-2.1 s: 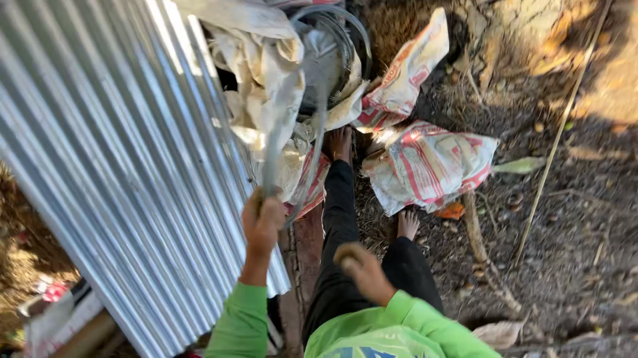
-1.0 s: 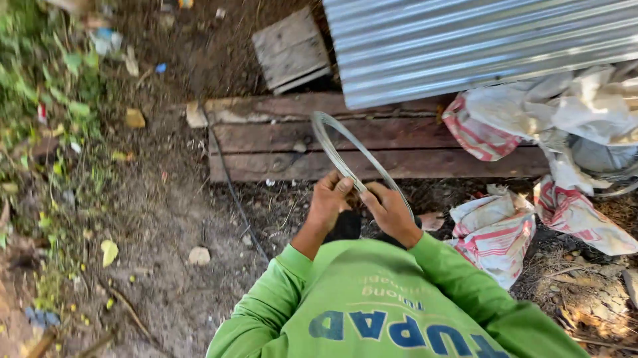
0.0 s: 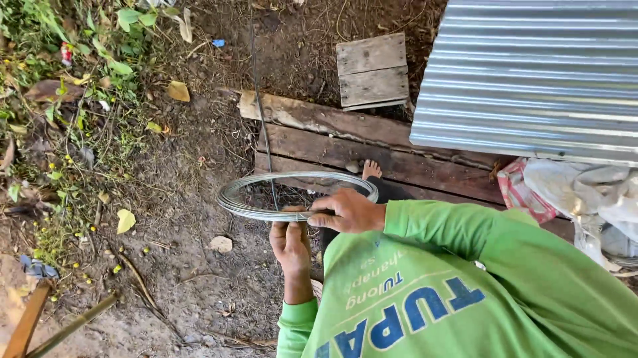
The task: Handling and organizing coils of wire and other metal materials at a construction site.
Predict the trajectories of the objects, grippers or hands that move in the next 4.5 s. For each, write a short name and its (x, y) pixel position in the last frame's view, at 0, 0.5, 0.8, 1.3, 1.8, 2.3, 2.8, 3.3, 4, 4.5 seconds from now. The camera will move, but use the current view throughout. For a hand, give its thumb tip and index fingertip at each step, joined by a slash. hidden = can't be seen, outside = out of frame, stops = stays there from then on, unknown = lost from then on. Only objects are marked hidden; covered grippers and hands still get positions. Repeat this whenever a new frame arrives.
coil of silver wire: (297, 195) (248, 98) outside outside outside outside outside outside outside outside
left hand: (294, 221)/(295, 212) (257, 103)/(263, 100) outside outside outside outside outside outside outside outside
right hand: (313, 224)/(315, 217) (266, 103)/(270, 108) (218, 17)/(233, 35) outside outside outside outside outside outside outside

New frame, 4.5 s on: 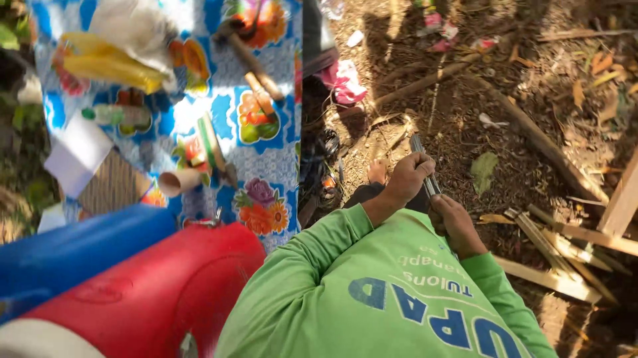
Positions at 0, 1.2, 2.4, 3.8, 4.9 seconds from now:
coil of silver wire: (427, 174) (455, 135) (448, 148) (476, 242) (491, 216)
left hand: (433, 163)/(432, 168) (428, 126)/(437, 135) (439, 73)/(445, 89) (514, 192)/(508, 203) (520, 193)/(517, 205)
right hand: (436, 197)/(432, 207) (464, 160)/(461, 163) (430, 125)/(430, 130) (481, 227)/(470, 225) (477, 223)/(471, 223)

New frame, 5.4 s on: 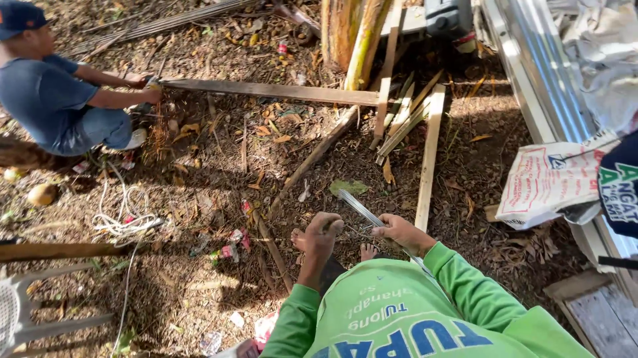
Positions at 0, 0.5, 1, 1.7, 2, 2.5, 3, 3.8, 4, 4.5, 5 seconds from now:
coil of silver wire: (377, 221) (376, 220) (366, 240) (374, 245) (364, 248) (371, 238) (365, 241) stops
left hand: (340, 220)/(340, 221) (347, 224)/(337, 225) (342, 252)/(332, 252) (334, 278)/(328, 275) (325, 274)/(321, 275) (328, 244)/(333, 246) (330, 241)/(339, 241) stops
right hand: (373, 231)/(377, 230) (375, 237)/(375, 230) (370, 256)/(369, 250) (369, 264)/(370, 258) (367, 265)/(368, 260) (371, 254)/(372, 253) (371, 257)/(372, 254) (374, 260)/(371, 259) (373, 260)/(372, 259) (370, 258)/(369, 260) (377, 257)/(377, 259)

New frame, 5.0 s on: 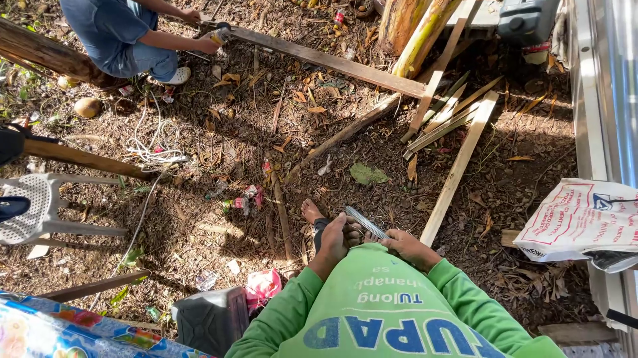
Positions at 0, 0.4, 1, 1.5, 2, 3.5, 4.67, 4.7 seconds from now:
coil of silver wire: (370, 226) (371, 221) (371, 227) (369, 228) (369, 225) (388, 221) stops

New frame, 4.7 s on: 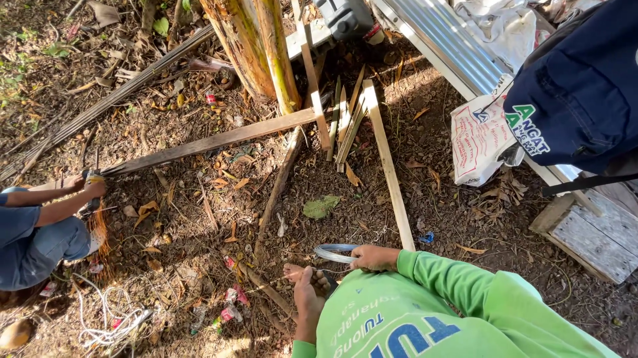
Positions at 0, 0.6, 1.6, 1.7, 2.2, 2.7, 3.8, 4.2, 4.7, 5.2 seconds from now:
coil of silver wire: (345, 254) (351, 258) (341, 263) stops
left hand: (307, 267)/(312, 271) (306, 274)/(309, 277) (313, 278)/(316, 281) (314, 278)/(317, 281) (315, 275)/(318, 278) (316, 274)/(319, 276) (317, 271)/(325, 275) (318, 273)/(328, 274) stops

